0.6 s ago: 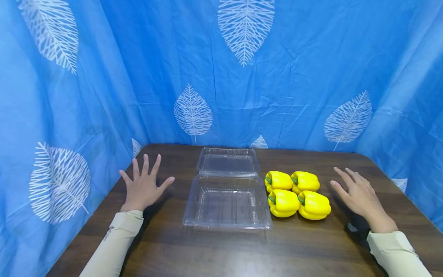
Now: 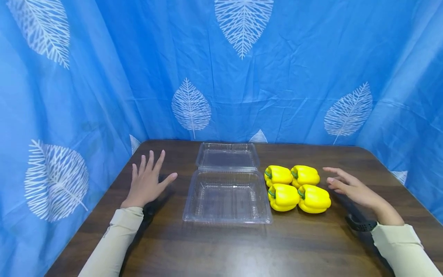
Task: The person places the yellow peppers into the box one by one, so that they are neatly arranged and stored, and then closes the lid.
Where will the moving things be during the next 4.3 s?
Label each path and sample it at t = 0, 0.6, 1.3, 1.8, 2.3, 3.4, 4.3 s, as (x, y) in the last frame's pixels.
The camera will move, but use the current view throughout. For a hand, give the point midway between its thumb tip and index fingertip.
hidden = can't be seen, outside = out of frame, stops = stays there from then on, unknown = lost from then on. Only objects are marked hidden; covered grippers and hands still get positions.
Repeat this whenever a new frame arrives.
yellow bell pepper: (314, 199) (314, 199) (314, 199) (314, 197) (314, 197) (315, 191) (311, 183)
left hand: (170, 164) (172, 163) (182, 168) (192, 178) (196, 185) stops
right hand: (329, 175) (326, 183) (320, 191) (318, 194) (318, 194) (318, 187) (314, 179)

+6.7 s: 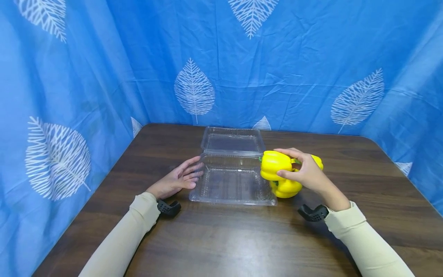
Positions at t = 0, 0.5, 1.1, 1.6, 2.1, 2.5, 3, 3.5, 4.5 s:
yellow bell pepper: (276, 165) (268, 167) (258, 168) (249, 171) (243, 172) (238, 173) (233, 175) (225, 179) (217, 184)
right hand: (278, 160) (270, 162) (260, 163) (252, 166) (246, 167) (241, 168) (235, 169) (227, 174) (220, 181)

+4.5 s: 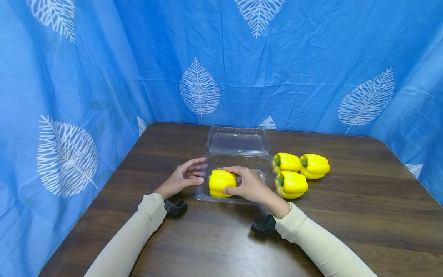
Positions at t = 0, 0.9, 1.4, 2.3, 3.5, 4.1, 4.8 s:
right hand: (225, 181) (223, 183) (224, 181) (238, 177) (269, 168) (286, 157) (304, 149)

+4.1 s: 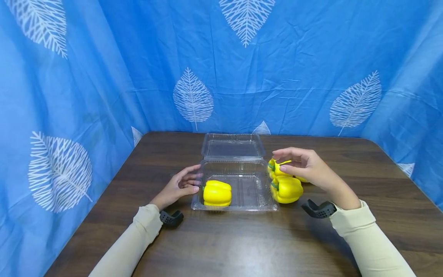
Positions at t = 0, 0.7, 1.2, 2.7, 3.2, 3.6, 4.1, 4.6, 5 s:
right hand: (279, 162) (295, 153) (307, 148) (318, 161) (311, 167) (310, 167) (310, 165) (313, 162) (314, 160)

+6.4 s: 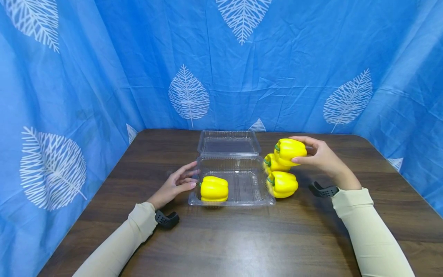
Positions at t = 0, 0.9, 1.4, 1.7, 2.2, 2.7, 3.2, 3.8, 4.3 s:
yellow bell pepper: (290, 152) (277, 156) (270, 159) (267, 160) (263, 161) (254, 162) (245, 163) (236, 161) (230, 161)
right hand: (293, 149) (279, 153) (273, 155) (270, 156) (265, 156) (256, 158) (248, 159) (239, 157) (232, 158)

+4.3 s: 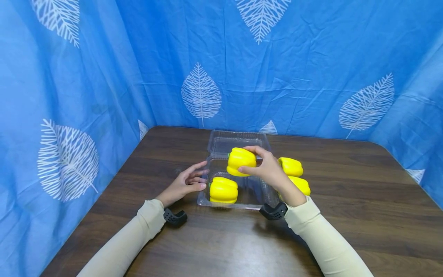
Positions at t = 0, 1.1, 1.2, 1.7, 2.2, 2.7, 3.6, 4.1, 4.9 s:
yellow bell pepper: (242, 162) (226, 165) (225, 165) (223, 166) (224, 168) (223, 171) stops
right hand: (244, 159) (228, 161) (226, 162) (223, 164) (222, 164) (220, 167) (226, 173) (236, 171) (260, 176)

